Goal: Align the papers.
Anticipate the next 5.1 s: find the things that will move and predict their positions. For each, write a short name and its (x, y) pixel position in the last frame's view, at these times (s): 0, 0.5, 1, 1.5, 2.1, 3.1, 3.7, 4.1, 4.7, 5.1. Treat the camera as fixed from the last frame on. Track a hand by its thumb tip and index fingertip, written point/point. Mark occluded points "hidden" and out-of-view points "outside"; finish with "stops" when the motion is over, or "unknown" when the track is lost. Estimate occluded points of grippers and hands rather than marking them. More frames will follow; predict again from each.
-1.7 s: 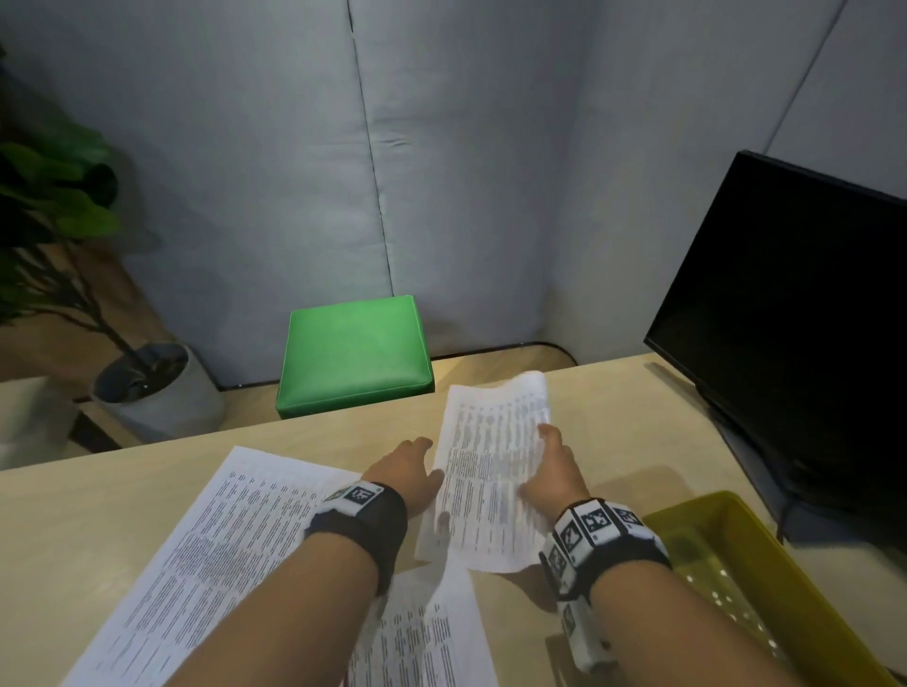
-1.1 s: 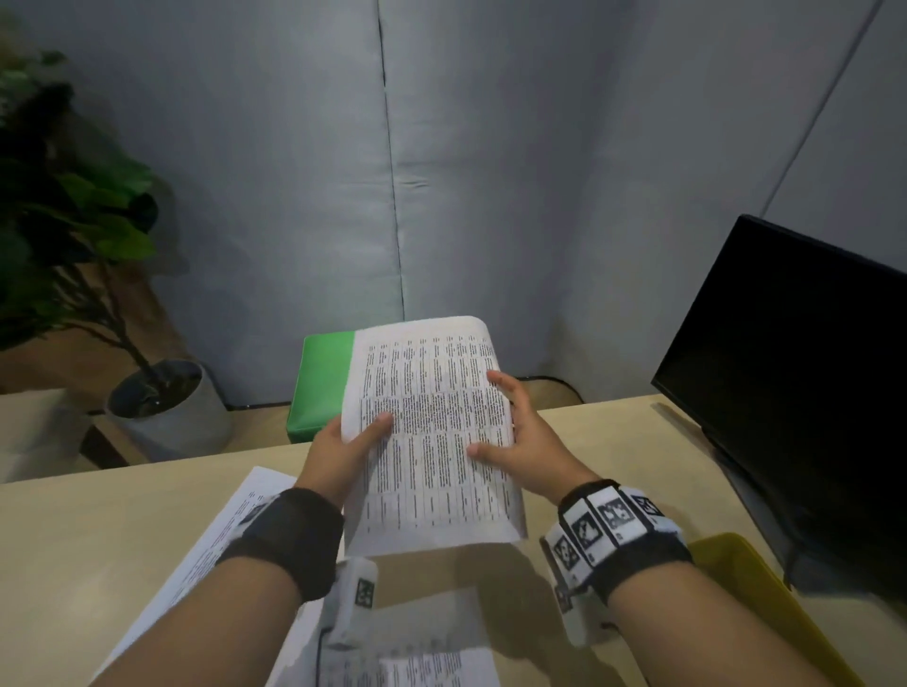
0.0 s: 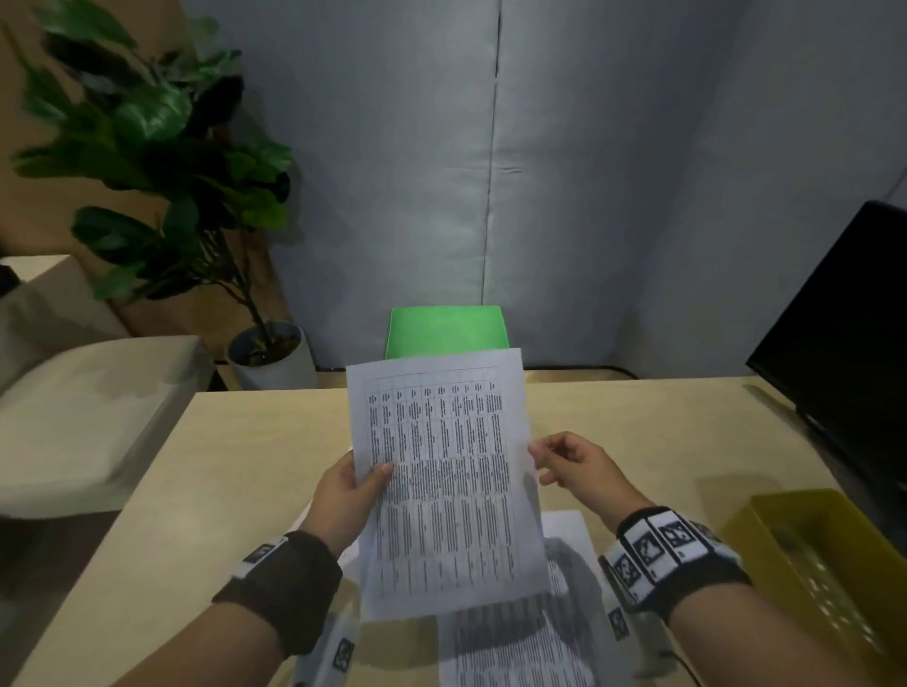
printed white paper sheet: (445, 482) (437, 492) (449, 483) (456, 469) (361, 404) hidden hidden hidden hidden hidden
printed white paper sheet: (522, 630) (522, 630) (532, 639) (558, 551) (524, 437) (458, 425) (391, 435) (344, 469) (356, 463) (363, 464)
printed white paper sheet: (344, 559) (344, 559) (344, 559) (344, 559) (344, 559) (344, 559) (344, 559) (344, 559) (344, 559) (448, 481)
left hand: (388, 465)/(390, 452) (384, 474)/(386, 464) (400, 467)/(401, 453) (405, 453)/(406, 438) (336, 395)/(332, 388) (386, 399)/(386, 388) (314, 427)/(317, 409) (263, 455)/(269, 439) (281, 451)/(286, 437) (293, 450)/(296, 438)
right hand: (530, 443)/(534, 454) (549, 573)/(577, 496) (559, 562)/(572, 511) (556, 468)/(565, 452) (570, 375)/(571, 357) (508, 346)/(517, 323) (463, 391)/(464, 384) (457, 468)/(479, 452) (443, 490)/(484, 450) (451, 489)/(470, 445)

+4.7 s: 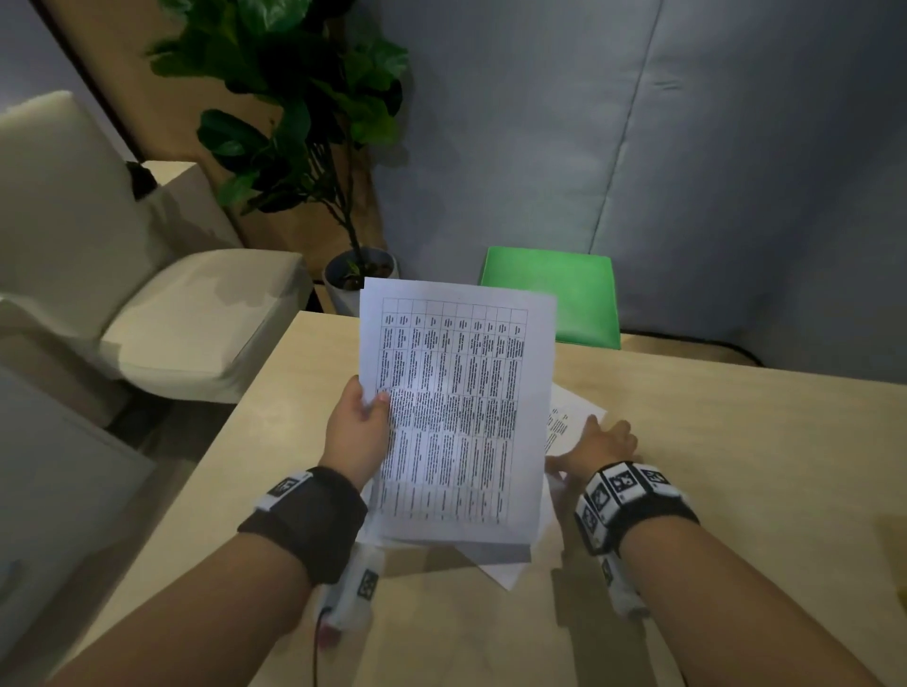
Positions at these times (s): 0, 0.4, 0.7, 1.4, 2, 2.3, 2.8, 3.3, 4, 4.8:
printed white paper sheet: (453, 414) (464, 416) (473, 396) (542, 315) hidden hidden hidden hidden hidden hidden
printed white paper sheet: (556, 446) (564, 460) (603, 426) outside (871, 358) (812, 368) (761, 485) (733, 558) (682, 519) (477, 442)
left hand: (383, 390)/(388, 376) (395, 392)/(398, 378) (402, 370)/(408, 357) (502, 303)/(502, 307) (564, 258)/(643, 285) (616, 326)/(615, 296) (587, 437)/(579, 420) (570, 499)/(559, 482) (538, 479)/(535, 466) (404, 419)/(412, 405)
right hand: (543, 459)/(593, 422) (552, 459)/(579, 415) (593, 392)/(653, 345) outside/(874, 269) (847, 294)/(846, 276) (816, 321)/(886, 264) (771, 443)/(775, 418) (746, 510)/(760, 490) (710, 494)/(721, 481) (566, 460)/(615, 432)

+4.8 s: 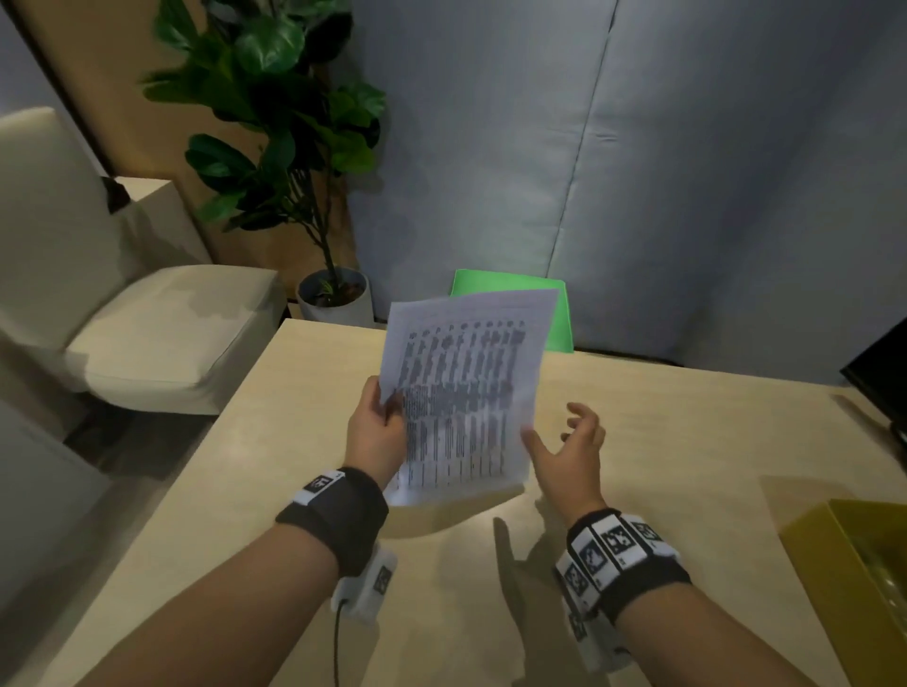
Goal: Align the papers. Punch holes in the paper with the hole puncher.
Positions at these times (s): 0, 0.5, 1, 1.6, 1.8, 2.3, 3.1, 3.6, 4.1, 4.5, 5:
printed white paper sheet: (461, 397) (348, 355) (330, 363) (321, 361) (325, 362) (376, 349) (605, 415) (632, 431) (624, 419) (622, 428) (616, 436)
pink-handled hole puncher: (309, 538) (309, 538) (309, 538) (314, 534) (320, 533) (406, 482) (706, 416) (713, 427) (690, 424) (688, 419) (699, 408)
left hand: (397, 395)/(403, 384) (281, 356)/(285, 340) (267, 366)/(269, 353) (252, 369)/(256, 355) (257, 371)/(261, 356) (308, 355)/(313, 339) (538, 398)/(548, 386) (559, 436)/(571, 425) (557, 383)/(564, 384) (558, 392)/(562, 395) (557, 394)/(559, 387)
right hand: (526, 429)/(564, 407) (361, 516)/(363, 497) (300, 535)/(285, 513) (287, 559)/(335, 490) (313, 558)/(335, 508) (398, 516)/(417, 475) (693, 456)/(691, 405) (698, 468)/(711, 414) (675, 461)/(694, 415) (675, 456)/(694, 406) (688, 433)/(708, 382)

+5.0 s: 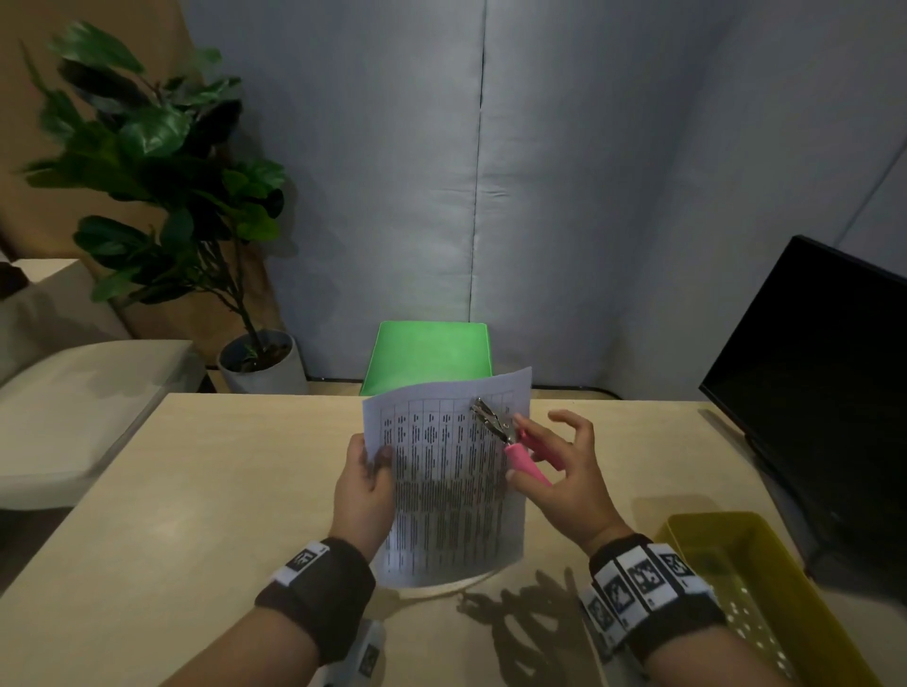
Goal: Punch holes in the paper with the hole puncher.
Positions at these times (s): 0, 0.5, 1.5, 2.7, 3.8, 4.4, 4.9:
printed white paper sheet: (446, 482) (435, 493) (432, 492) (415, 537) (405, 570) stops
pink-handled hole puncher: (513, 445) (477, 424) (496, 371) (474, 357) (490, 389) (495, 392) (486, 391)
left hand: (387, 446)/(389, 439) (378, 452)/(387, 449) (388, 434)/(397, 428) (404, 461)/(414, 460) (401, 488)/(425, 460) stops
right hand: (509, 470)/(516, 419) (482, 430)/(477, 442) (504, 353)/(499, 352) (470, 337)/(488, 305) (491, 372)/(505, 336) (498, 375)/(511, 340) (488, 378)/(502, 343)

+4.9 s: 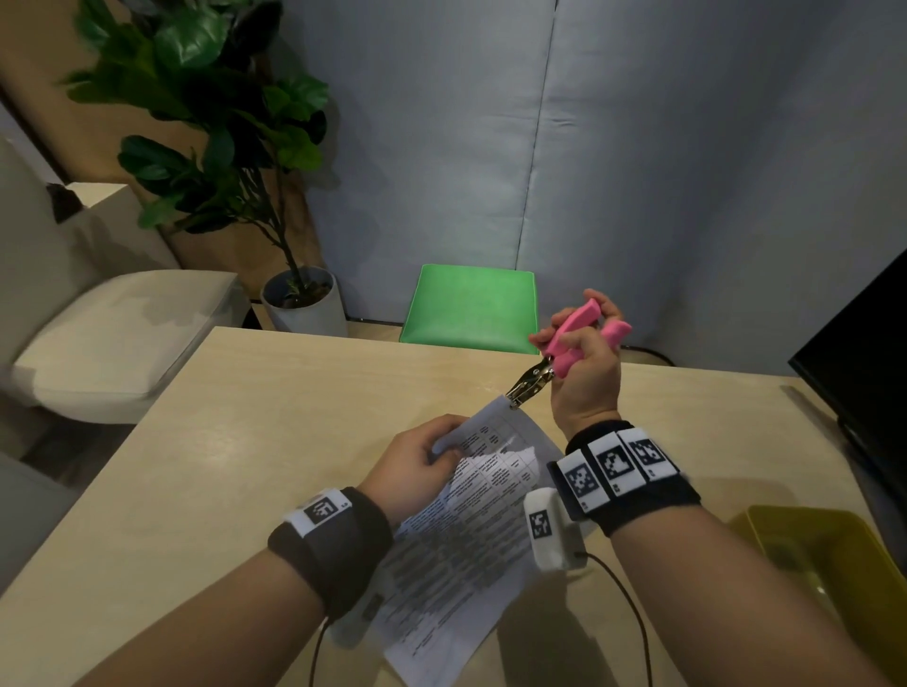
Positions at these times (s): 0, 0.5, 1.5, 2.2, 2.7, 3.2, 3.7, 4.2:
printed white paper sheet: (453, 535) (451, 546) (449, 616) (450, 619) (452, 569) (450, 559) (446, 567) (444, 569)
pink-handled hole puncher: (560, 354) (541, 364) (544, 474) (548, 478) (567, 465) (565, 465) (560, 464) (556, 465)
left hand: (454, 450)/(484, 427) (456, 456)/(484, 437) (475, 498)/(470, 512) (481, 501)/(478, 514) (462, 466)/(463, 480) (448, 452)/(446, 465) (442, 462)/(441, 471) (445, 467)/(444, 474)
right hand: (563, 339)/(583, 299) (541, 343)/(555, 315) (550, 460)/(560, 444) (555, 461)/(563, 448) (564, 443)/(577, 423) (558, 444)/(570, 422) (555, 446)/(570, 425) (559, 447)/(571, 431)

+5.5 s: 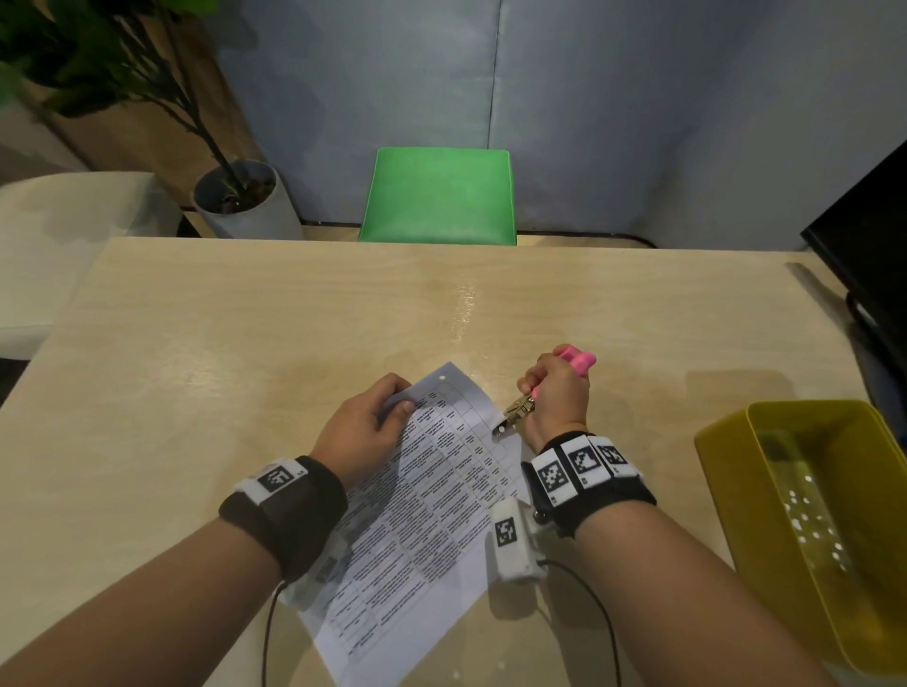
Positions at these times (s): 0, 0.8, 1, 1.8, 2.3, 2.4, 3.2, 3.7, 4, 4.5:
printed white paper sheet: (411, 517) (404, 484) (403, 490) (402, 496) (406, 492) (406, 492) (389, 375) (412, 318) (442, 345) (446, 343)
pink-handled hole puncher: (537, 394) (562, 389) (560, 395) (559, 404) (559, 403) (560, 399) (555, 332) (571, 294) (580, 332) (584, 321)
left hand: (411, 401)/(411, 409) (372, 369)/(375, 381) (369, 374)/(370, 386) (375, 377)/(377, 390) (377, 377)/(377, 389) (377, 375)/(376, 388) (305, 265)/(311, 273) (301, 276)/(307, 282) (350, 332)/(351, 325) (358, 331)/(358, 323)
right hand: (539, 377)/(552, 356) (556, 369)/(570, 339) (556, 378)/(569, 350) (563, 387)/(573, 365) (562, 382)/(572, 359) (557, 376)/(569, 350) (519, 301)/(529, 271) (515, 280)/(543, 238) (531, 316)/(569, 275) (543, 309)/(569, 274)

